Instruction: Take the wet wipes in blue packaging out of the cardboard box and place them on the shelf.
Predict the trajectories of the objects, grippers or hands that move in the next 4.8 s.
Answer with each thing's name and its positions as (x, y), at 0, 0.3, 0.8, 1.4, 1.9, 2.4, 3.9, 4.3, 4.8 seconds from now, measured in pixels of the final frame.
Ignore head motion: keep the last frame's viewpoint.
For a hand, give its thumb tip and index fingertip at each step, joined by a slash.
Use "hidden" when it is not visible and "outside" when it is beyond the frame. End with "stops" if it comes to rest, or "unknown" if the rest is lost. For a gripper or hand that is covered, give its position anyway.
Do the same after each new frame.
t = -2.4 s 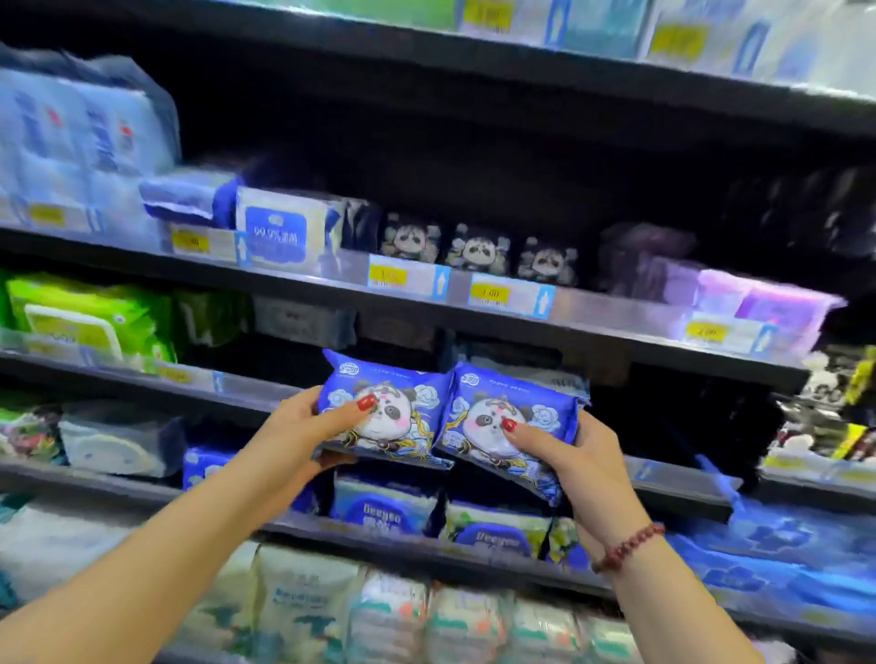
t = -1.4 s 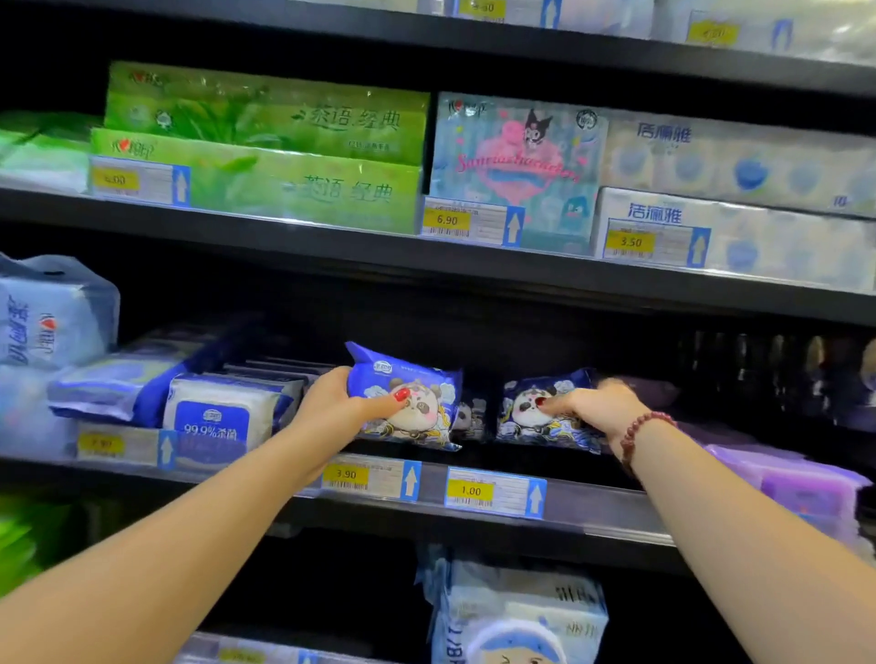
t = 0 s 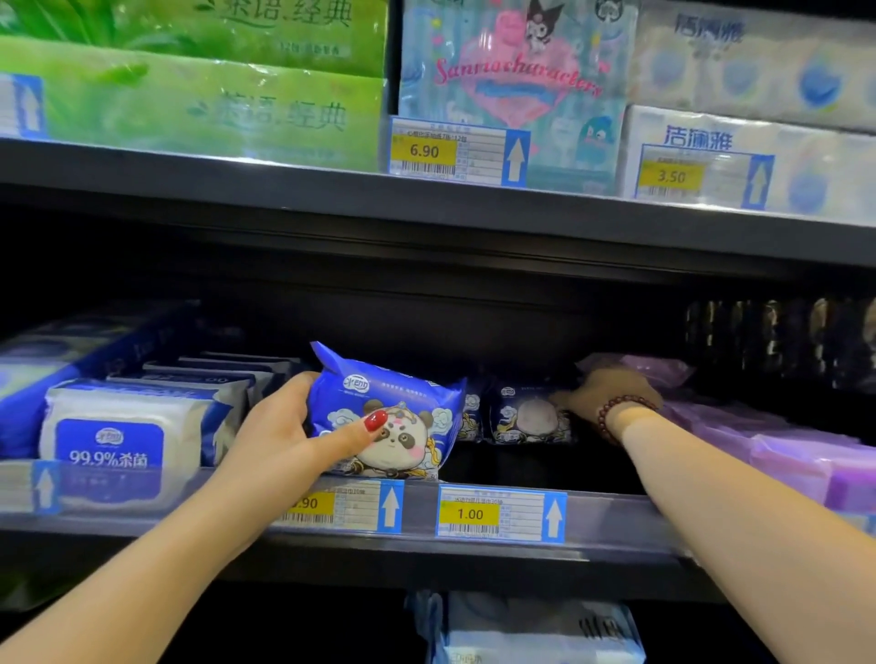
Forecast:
blue panda wet wipes pack: (387, 422) (384, 422) (388, 385) (344, 403) (344, 405) (343, 404) hidden hidden hidden
left hand: (383, 424)/(359, 392) (386, 420)/(357, 392) (317, 452)/(299, 446) (309, 456)/(279, 499) (308, 457)/(279, 495) (306, 458)/(280, 498) outside outside outside
right hand: (546, 387)/(584, 380) (418, 420)/(409, 396) (391, 381)/(420, 342) (350, 403)/(370, 369) (351, 398)/(360, 360) (358, 396)/(358, 367) outside outside outside

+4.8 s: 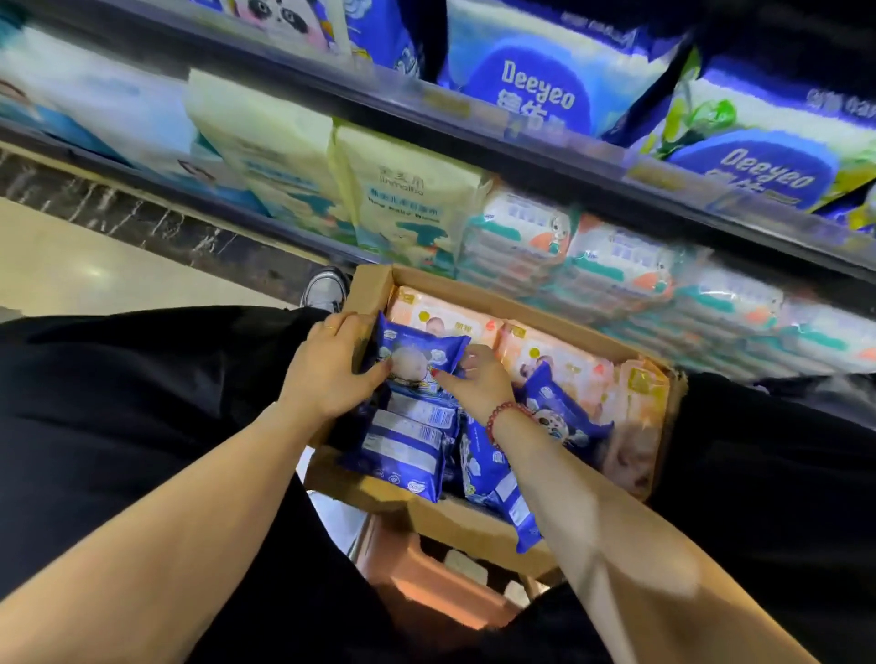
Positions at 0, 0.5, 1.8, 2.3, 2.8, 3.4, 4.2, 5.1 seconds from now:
blue panda wet wipes pack: (418, 359) (412, 356) (458, 363) (458, 369) (497, 294) hidden hidden hidden
blue panda wet wipes pack: (558, 418) (558, 418) (551, 415) (545, 409) (621, 338) hidden hidden hidden
left hand: (388, 363)/(368, 322) (398, 365)/(379, 324) (460, 363)/(435, 326) (461, 367)/(436, 326) (485, 298)/(466, 238) unknown
right hand: (434, 375)/(459, 355) (402, 362)/(429, 355) (551, 427)/(591, 431) (532, 410)/(564, 406) (618, 339)/(629, 321) unknown

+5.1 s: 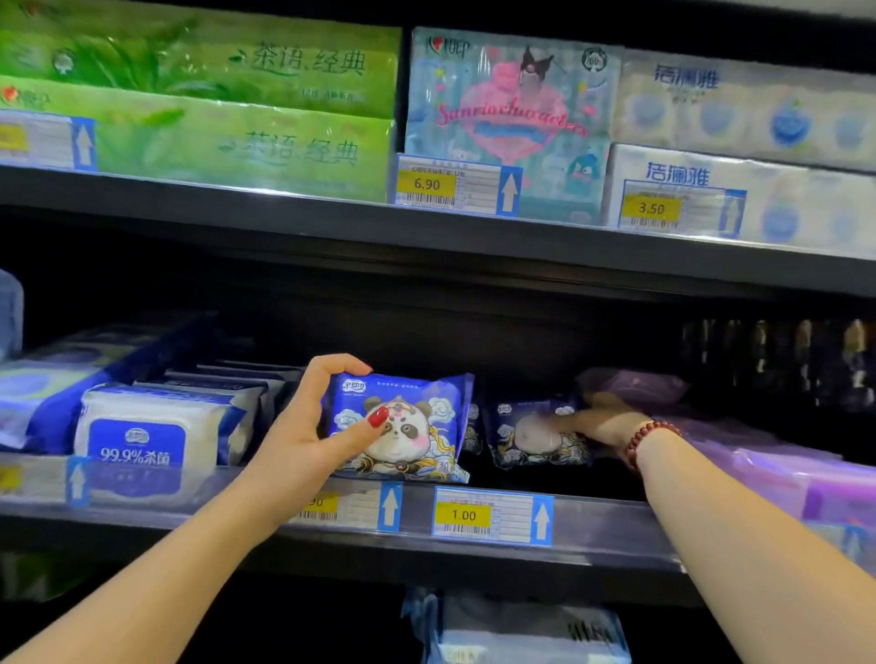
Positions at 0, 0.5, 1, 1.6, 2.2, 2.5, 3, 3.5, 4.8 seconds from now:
blue panda wet wipes pack: (360, 468) (360, 468) (360, 468) (360, 468) (360, 468) (360, 468) (358, 451) (341, 430) (351, 425)
blue panda wet wipes pack: (400, 427) (400, 430) (401, 431) (396, 426) (454, 417) (446, 431) stops
blue panda wet wipes pack: (537, 431) (549, 435) (549, 436) (575, 428) stops
left hand: (383, 418)/(370, 371) (383, 420)/(371, 370) (385, 419)/(373, 371) (393, 420)/(374, 363) (387, 437)/(389, 434) (381, 437)/(382, 417) (354, 481)/(370, 415) (347, 390)/(366, 394) (367, 455)/(385, 410)
right hand: (529, 422)/(567, 401) (556, 421)/(586, 418) (551, 431)/(576, 402) (409, 425)/(412, 366) (458, 420)/(463, 385) (448, 429)/(450, 392) (449, 423)/(463, 388) stops

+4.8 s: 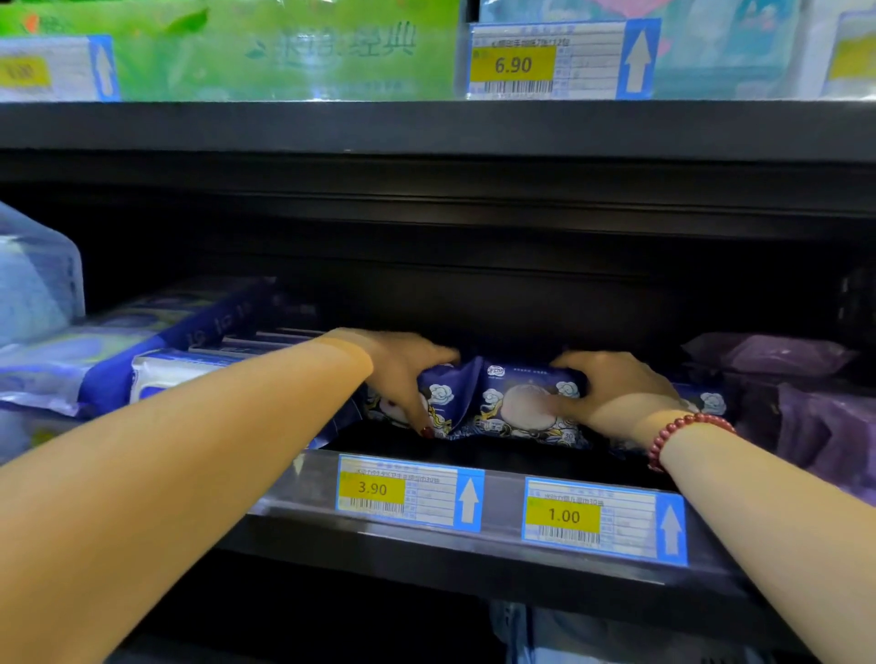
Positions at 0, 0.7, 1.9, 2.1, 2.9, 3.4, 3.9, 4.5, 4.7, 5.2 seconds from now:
blue panda wet wipes pack: (418, 397) (421, 390) (420, 385) (418, 385) (404, 381) stops
left hand: (436, 432)/(454, 381) (410, 404)/(433, 367) (395, 413)/(439, 339) (414, 387)/(441, 336) outside outside unknown
right hand: (535, 394)/(544, 357) (540, 394)/(550, 357) (544, 387)/(562, 349) (549, 379)/(562, 344) outside outside unknown

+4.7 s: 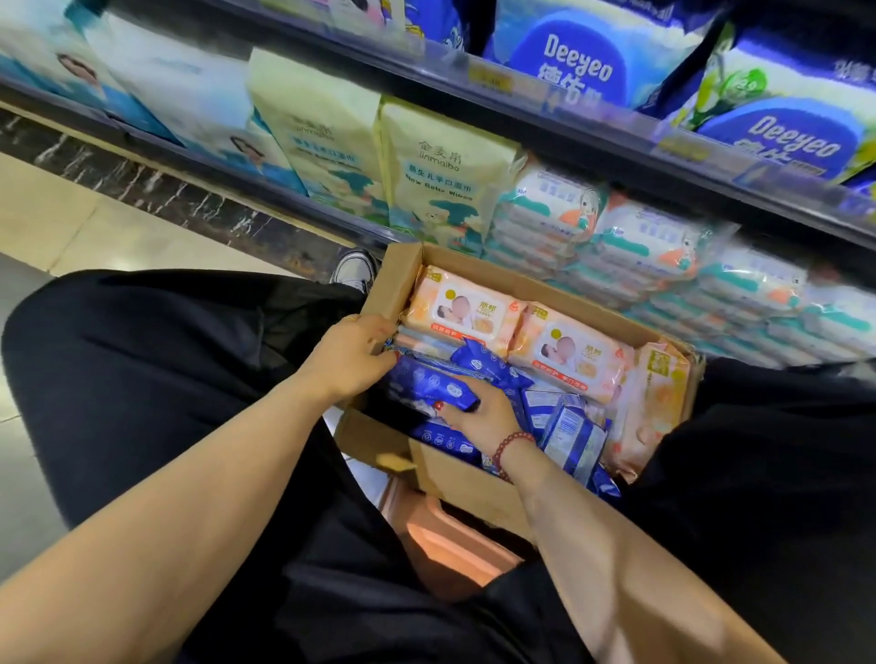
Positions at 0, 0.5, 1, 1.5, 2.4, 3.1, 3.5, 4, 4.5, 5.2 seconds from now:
blue panda wet wipes pack: (427, 386) (437, 354) (367, 318) (376, 316) (379, 312) (503, 95) hidden hidden hidden hidden
blue panda wet wipes pack: (445, 391) (445, 391) (441, 387) (428, 389) (409, 402) (715, 171) hidden hidden hidden hidden
left hand: (393, 352)/(392, 325) (428, 349)/(416, 310) (375, 305)/(345, 298) (378, 305)/(348, 297) (385, 299)/(353, 293) (495, 72)/(483, 44) unknown
right hand: (436, 407)/(445, 383) (459, 346)/(455, 351) (456, 396)/(475, 372) (455, 359)/(456, 370) (413, 423)/(428, 410) (666, 273)/(716, 183) unknown

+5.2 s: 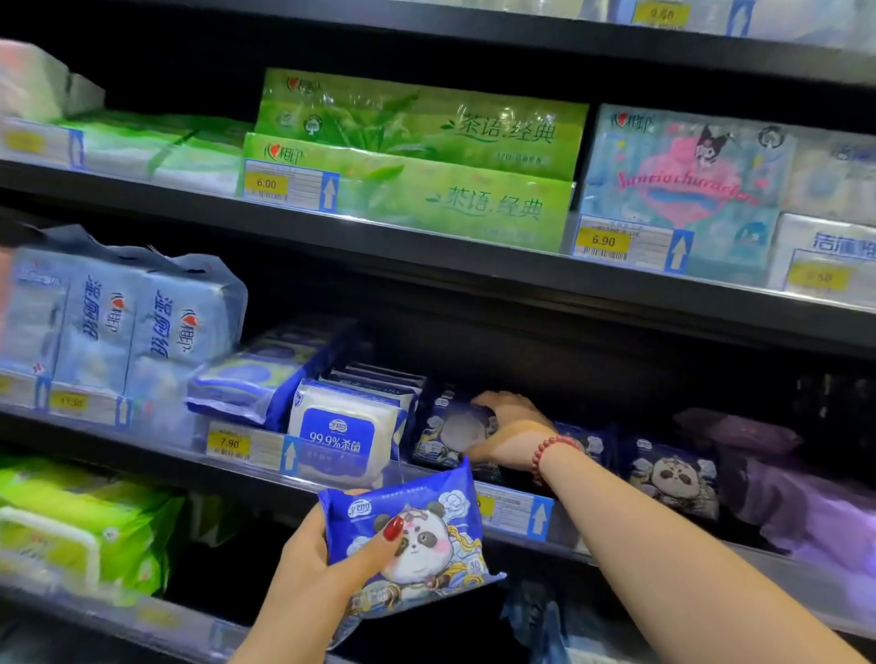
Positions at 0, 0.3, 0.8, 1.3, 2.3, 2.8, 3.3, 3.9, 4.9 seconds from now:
blue panda wet wipes pack: (408, 545) (413, 533) (471, 457) (585, 442) (573, 461) (606, 483) hidden hidden hidden
left hand: (429, 560)/(392, 497) (412, 520)/(397, 481) (473, 443)/(449, 424) (495, 480)/(474, 484) (486, 490)/(480, 479) outside outside outside outside
right hand: (463, 453)/(469, 398) (467, 439)/(475, 393) (503, 482)/(479, 394) (592, 458)/(598, 409) (600, 459)/(614, 417) outside/(626, 593) outside unknown

